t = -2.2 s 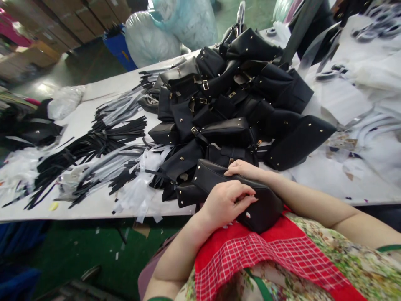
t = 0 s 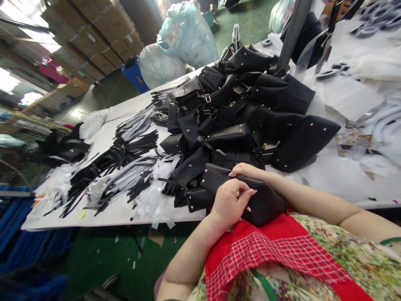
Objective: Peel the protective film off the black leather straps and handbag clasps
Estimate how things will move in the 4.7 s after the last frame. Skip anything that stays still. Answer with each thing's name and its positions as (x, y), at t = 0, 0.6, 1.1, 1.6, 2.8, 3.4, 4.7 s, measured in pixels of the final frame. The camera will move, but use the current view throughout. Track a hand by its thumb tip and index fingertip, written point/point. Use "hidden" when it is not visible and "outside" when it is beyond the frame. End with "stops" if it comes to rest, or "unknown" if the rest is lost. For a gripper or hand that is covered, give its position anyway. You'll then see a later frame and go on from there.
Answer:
black leather handbag with gold clasp: (249, 196) (248, 197) (246, 195) (245, 197) (253, 199) (258, 203) (253, 198)
left hand: (252, 190)/(248, 196) (252, 192)/(252, 196) (238, 200)/(237, 203) (251, 214)/(248, 217) (212, 199)/(209, 197) (213, 204)/(213, 207) (203, 195)/(202, 204)

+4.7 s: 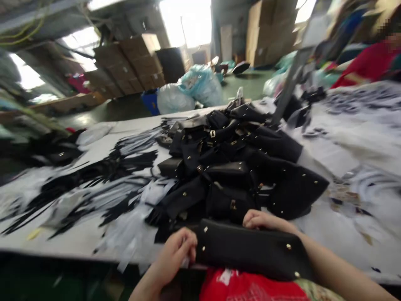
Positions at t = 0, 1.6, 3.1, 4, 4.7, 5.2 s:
black leather handbag with gold clasp: (249, 249) (245, 257) (221, 198) (239, 212) (251, 223) (250, 221)
left hand: (196, 237)/(193, 249) (187, 236)/(183, 246) (185, 217)/(189, 221) (198, 219)/(200, 223) (228, 228)/(223, 234) (229, 229)/(224, 236)
right hand: (244, 233)/(253, 237) (248, 240)/(249, 241) (223, 187)/(225, 182) (232, 228)/(234, 230) (242, 235)/(244, 237) (244, 248)/(242, 248)

